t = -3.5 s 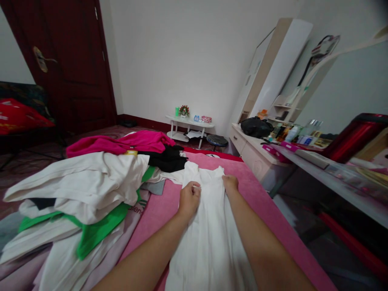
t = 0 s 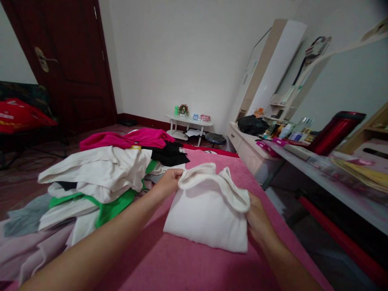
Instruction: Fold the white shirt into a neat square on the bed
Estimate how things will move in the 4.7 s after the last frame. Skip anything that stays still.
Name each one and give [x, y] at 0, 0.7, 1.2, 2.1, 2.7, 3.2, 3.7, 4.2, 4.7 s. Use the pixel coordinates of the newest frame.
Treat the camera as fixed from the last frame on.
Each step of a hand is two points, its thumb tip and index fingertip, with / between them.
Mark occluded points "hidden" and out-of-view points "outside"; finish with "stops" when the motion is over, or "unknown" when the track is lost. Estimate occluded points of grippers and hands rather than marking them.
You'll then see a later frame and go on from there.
white shirt: [207, 210] [203, 204] [204, 204] [212, 168] [209, 184] stops
left hand: [189, 181]/[187, 188] [186, 180]/[181, 183] [187, 210]/[191, 205] [197, 152]/[191, 139] [189, 174]/[194, 178] [211, 180]/[213, 173] [207, 187]/[206, 176] [190, 182]/[187, 176] [198, 188]/[199, 188]
right hand: [229, 193]/[225, 192] [223, 187]/[225, 185] [222, 210]/[221, 200] unknown

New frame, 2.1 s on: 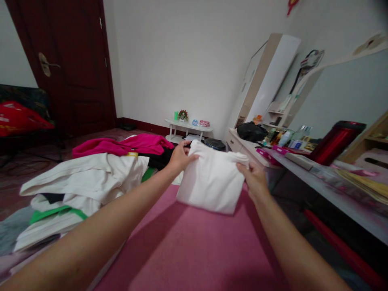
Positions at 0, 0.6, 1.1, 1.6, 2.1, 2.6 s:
white shirt: [212, 178] [209, 195] [208, 193] [207, 193] [207, 194] [210, 193]
left hand: [196, 160]/[190, 147] [187, 184]/[192, 188] [210, 190]/[213, 182] [206, 198]/[205, 185] [189, 193]/[185, 185] [197, 199]/[197, 199]

